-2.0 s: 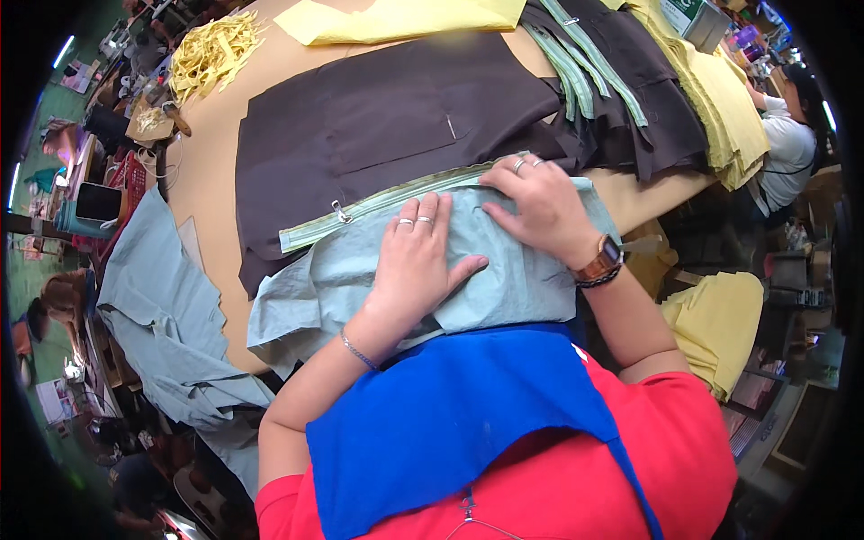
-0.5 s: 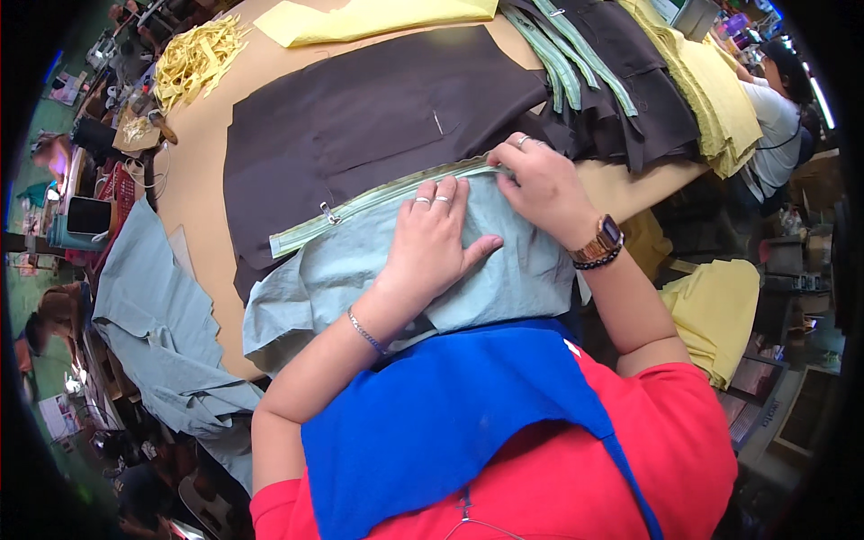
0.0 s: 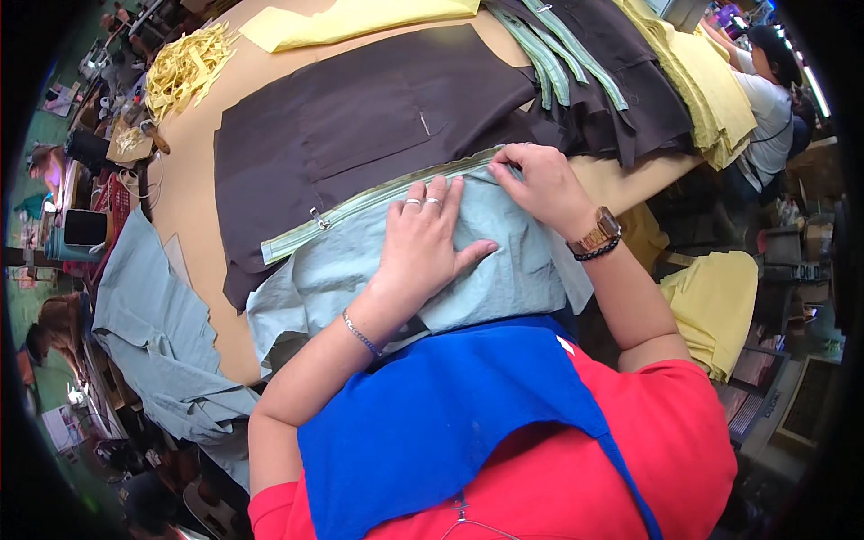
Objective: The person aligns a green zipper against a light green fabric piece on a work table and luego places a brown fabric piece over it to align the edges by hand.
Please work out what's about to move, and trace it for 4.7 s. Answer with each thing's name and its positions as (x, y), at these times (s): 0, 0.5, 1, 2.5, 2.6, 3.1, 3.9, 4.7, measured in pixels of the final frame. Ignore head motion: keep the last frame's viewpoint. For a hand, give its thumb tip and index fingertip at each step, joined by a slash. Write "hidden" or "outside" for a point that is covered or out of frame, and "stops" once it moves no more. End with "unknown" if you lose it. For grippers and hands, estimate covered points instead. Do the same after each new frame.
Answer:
light green fabric piece: (421, 263) (423, 260) (423, 261) (428, 259) (425, 260) (412, 267) (394, 279) (400, 279)
left hand: (491, 245)/(454, 180) (494, 241)/(457, 177) (499, 237)/(462, 171) (511, 233)/(485, 167) (510, 233)/(482, 166) (381, 231)/(365, 200) (330, 237)/(322, 236) (323, 231)/(312, 231)
right hand: (495, 167)/(499, 163) (498, 163)/(503, 159) (502, 165)/(506, 161) (512, 157)/(517, 154) (513, 159)/(515, 153) (463, 203)/(451, 169) (387, 256)/(372, 214) (382, 258)/(363, 216)

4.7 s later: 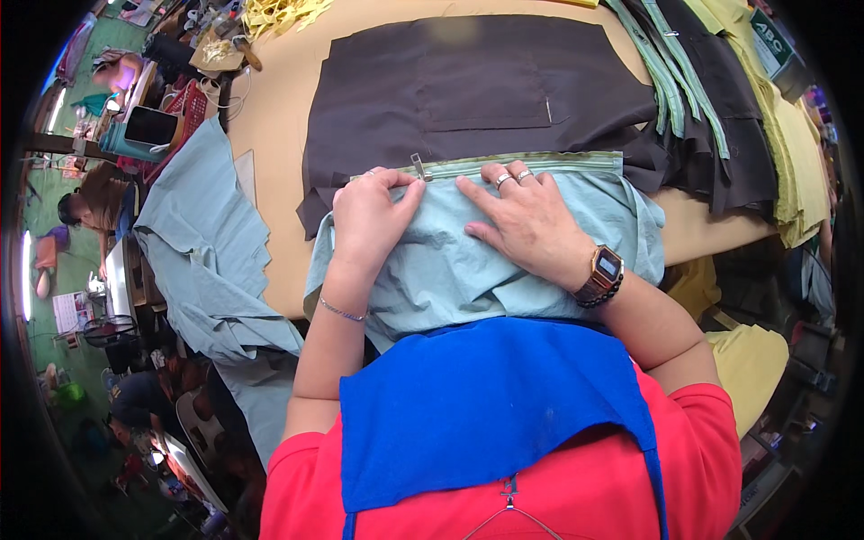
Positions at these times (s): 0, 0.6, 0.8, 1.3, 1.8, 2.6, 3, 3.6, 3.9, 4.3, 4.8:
left hand: (418, 184)/(405, 180) (407, 190)/(395, 190) (394, 195)/(385, 195) (390, 190)/(381, 186) (392, 188)/(377, 187) (365, 191)/(357, 190) (368, 192)/(358, 192) (355, 194)/(347, 194) (354, 191)/(348, 194) (357, 190)/(351, 188) (389, 234)/(372, 190)
right hand: (473, 228)/(465, 180) (445, 237)/(437, 185) (445, 238)/(438, 185) (447, 237)/(439, 184) (440, 237)/(435, 184) (418, 239)/(411, 187) (414, 238)/(405, 187) (413, 239)/(406, 187) (414, 239)/(406, 187) (412, 239)/(404, 185) (541, 223)/(555, 178)

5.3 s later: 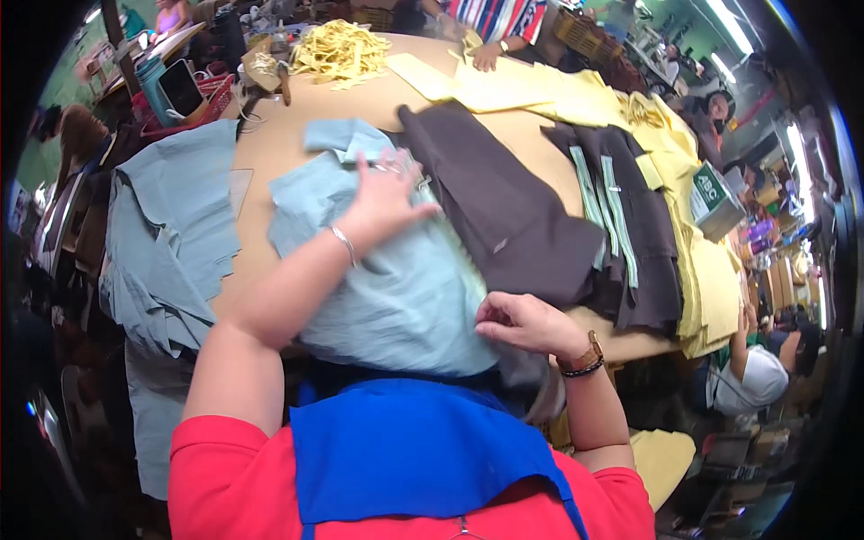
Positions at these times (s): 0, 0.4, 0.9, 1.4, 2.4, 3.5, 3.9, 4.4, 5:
light green fabric piece: (385, 270) (362, 249) (380, 230) (331, 159) (419, 206) stops
brown fabric piece: (506, 209) (506, 243) (501, 269) (484, 175) (433, 143) stops
green zipper: (455, 247) (436, 230) (458, 213) (511, 79) (413, 265) stops
left hand: (433, 213)/(412, 167) (481, 312)/(455, 278) (412, 293)/(414, 253) (378, 69)/(375, 63) (401, 311)/(394, 257) (463, 327)/(466, 277) unknown
right hand: (490, 311)/(493, 305) (433, 172)/(421, 166) (504, 134)/(499, 127) (618, 95)/(616, 87) (479, 284)/(484, 270) (502, 267)/(507, 256) (491, 275)/(490, 265) (478, 262)/(482, 249) (483, 291)/(488, 272)

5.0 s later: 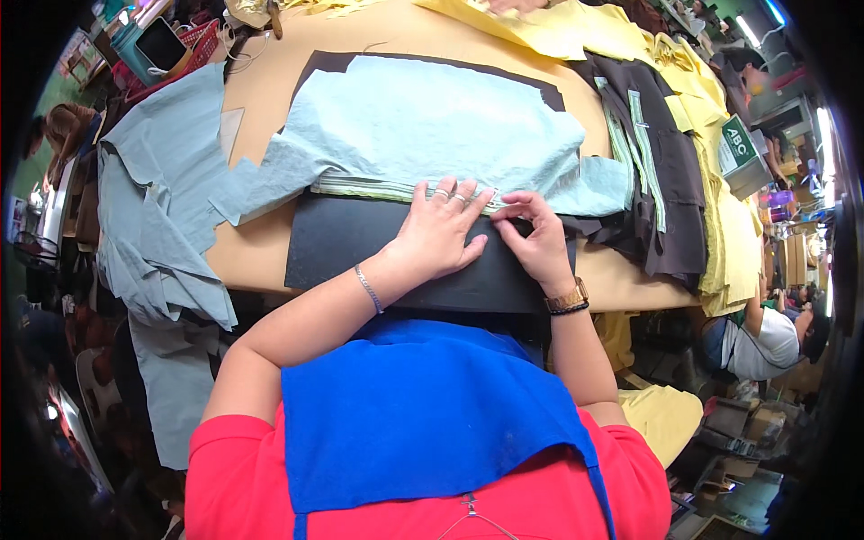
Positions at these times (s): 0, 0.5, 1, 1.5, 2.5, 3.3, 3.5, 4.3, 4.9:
light green fabric piece: (162, 186) (162, 186) (166, 189) (173, 174) (163, 191) (226, 128) (324, 236) (410, 278) (455, 286)
left hand: (479, 237)/(487, 188) (363, 176)/(354, 128) (162, 185)/(152, 187) (187, 209)/(201, 195) (183, 215)/(196, 213) (194, 179)/(182, 170) (166, 179)/(163, 179) (222, 223)/(217, 198) (346, 221)/(346, 190)
right hand: (498, 222)/(504, 200) (485, 234)/(488, 202) (436, 519)/outside (200, 229)/(213, 199) (182, 231)/(203, 212) (266, 117)/(282, 105) (436, 262)/(447, 243) (565, 382)/(586, 369) (556, 238)/(558, 231)

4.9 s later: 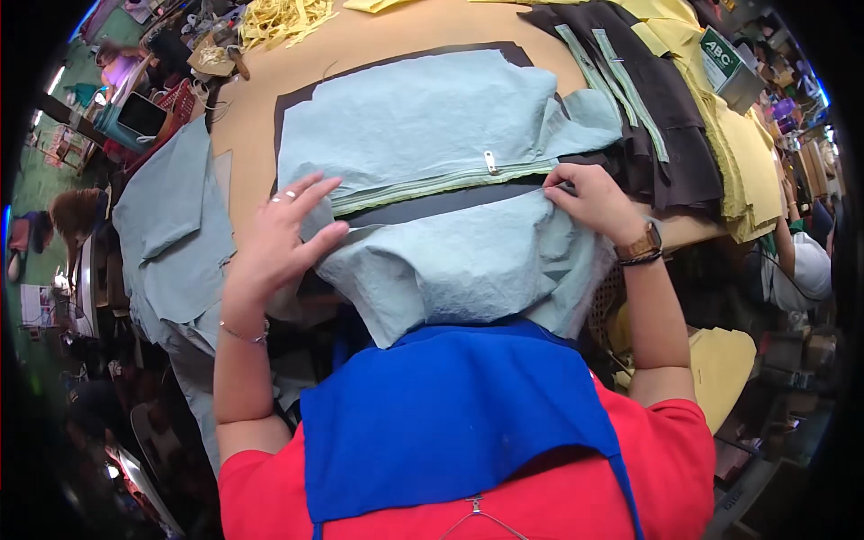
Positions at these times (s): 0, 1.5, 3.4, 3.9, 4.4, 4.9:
light green fabric piece: (452, 263) (404, 247) (438, 250) stops
left hand: (335, 225)/(331, 197) (355, 193)/(349, 190) (411, 197)/(399, 195) (411, 198)/(400, 197) (409, 196)/(399, 196) (465, 242)/(445, 195)
right hand: (551, 194)/(552, 187) (434, 195)/(439, 190) (458, 187)/(466, 185) (460, 187)/(467, 187) (458, 187)/(468, 185) (468, 188)/(476, 184)

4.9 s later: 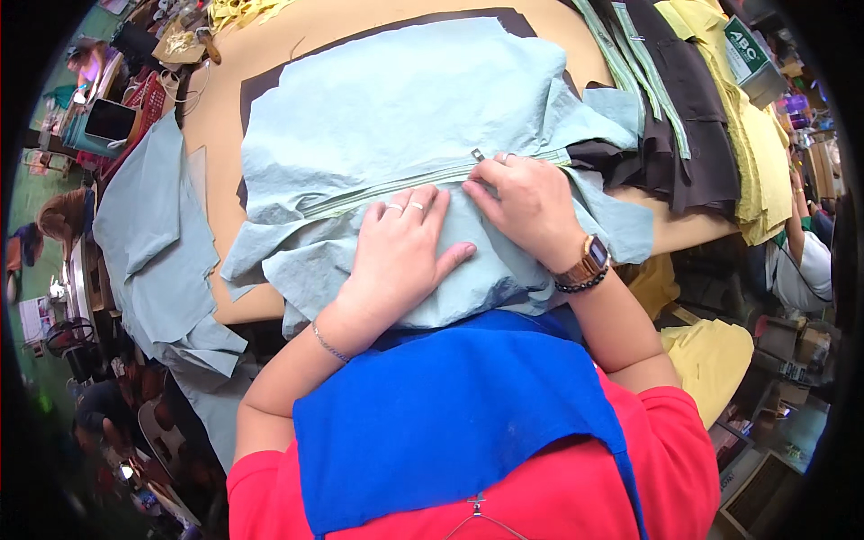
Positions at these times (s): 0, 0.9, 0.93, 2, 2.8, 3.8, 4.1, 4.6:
left hand: (469, 249)/(446, 193) (490, 254)/(462, 183) (494, 253)/(466, 181) (511, 257)/(490, 174) (512, 256)/(493, 174) (537, 252)/(523, 172) stops
right hand: (473, 185)/(483, 180) (494, 179)/(505, 171) (493, 179)/(504, 171) (529, 172)/(540, 166) (536, 169)/(543, 166) (565, 171)/(568, 168) (564, 172)/(567, 169) (562, 174)/(563, 154)

